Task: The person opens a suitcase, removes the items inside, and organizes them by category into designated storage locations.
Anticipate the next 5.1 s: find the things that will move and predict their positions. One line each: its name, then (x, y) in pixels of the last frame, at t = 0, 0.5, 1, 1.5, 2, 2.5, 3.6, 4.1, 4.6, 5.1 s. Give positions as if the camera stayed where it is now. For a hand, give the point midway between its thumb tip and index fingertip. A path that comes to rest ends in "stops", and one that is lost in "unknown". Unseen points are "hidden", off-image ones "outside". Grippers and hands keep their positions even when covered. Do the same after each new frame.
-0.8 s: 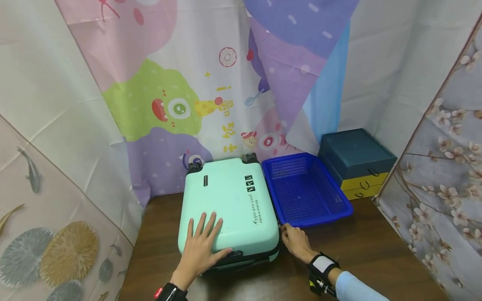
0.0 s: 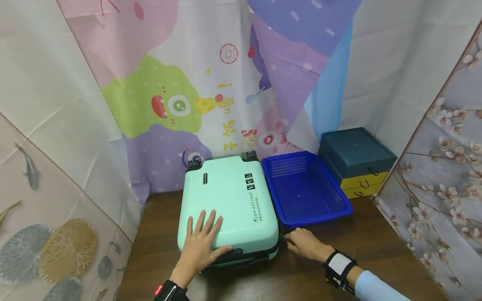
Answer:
right hand: (282, 238) (282, 252) (275, 258) (257, 264) (252, 264) (248, 263) (238, 270) (232, 265) (233, 231) (234, 231)

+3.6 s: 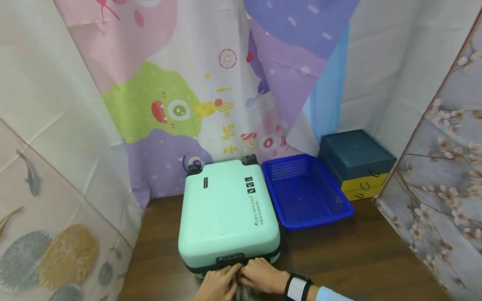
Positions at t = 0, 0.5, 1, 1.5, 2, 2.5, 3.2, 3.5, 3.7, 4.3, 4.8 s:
left hand: (237, 267) (234, 272) (232, 267) (228, 266) (220, 268) (211, 269) (202, 270) (198, 270) (193, 271) (181, 270) (177, 261)
right hand: (240, 274) (233, 269) (234, 234) stops

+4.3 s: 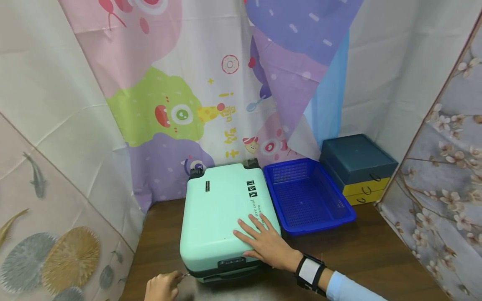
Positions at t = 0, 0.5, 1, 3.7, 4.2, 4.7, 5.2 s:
mint green suitcase: (229, 219) (229, 218) (230, 219) (213, 226) (214, 222) (216, 218) (218, 216)
left hand: (183, 273) (179, 264) (178, 261) unknown
right hand: (237, 238) (236, 238) (249, 213) (256, 202) (257, 203) (256, 205) (256, 209)

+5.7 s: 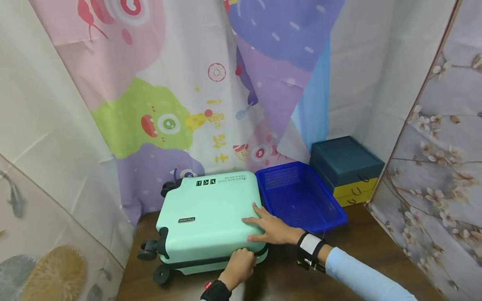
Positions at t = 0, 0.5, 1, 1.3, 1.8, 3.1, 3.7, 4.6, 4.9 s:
left hand: (249, 257) (249, 256) (245, 258) (238, 260) (236, 260) (220, 263) (208, 267) (193, 270) (184, 272)

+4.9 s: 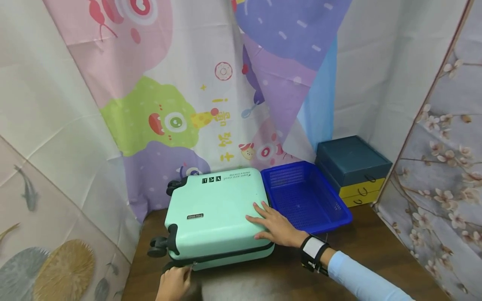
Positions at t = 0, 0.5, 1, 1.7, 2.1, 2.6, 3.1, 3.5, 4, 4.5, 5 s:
mint green suitcase: (218, 218) (219, 218) (218, 219) (219, 218) (218, 218) (215, 218) (215, 218) (212, 223) stops
left hand: (190, 269) (179, 271) (173, 272) (169, 271) (173, 278) (178, 281) (182, 282) (196, 291) unknown

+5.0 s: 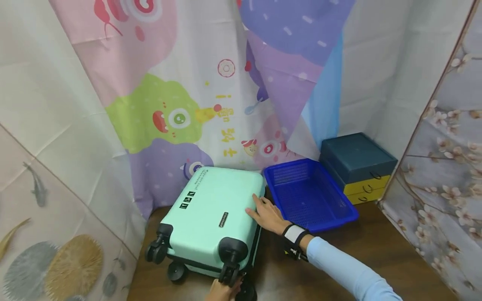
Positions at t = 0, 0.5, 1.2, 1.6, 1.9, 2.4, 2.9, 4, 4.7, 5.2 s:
mint green suitcase: (215, 219) (218, 216) (223, 214) stops
left hand: (239, 277) (251, 270) (266, 256) (268, 252) (266, 250) (261, 257) (251, 260) (235, 263) (219, 267) (197, 271)
right hand: (249, 199) (249, 205) (249, 219) stops

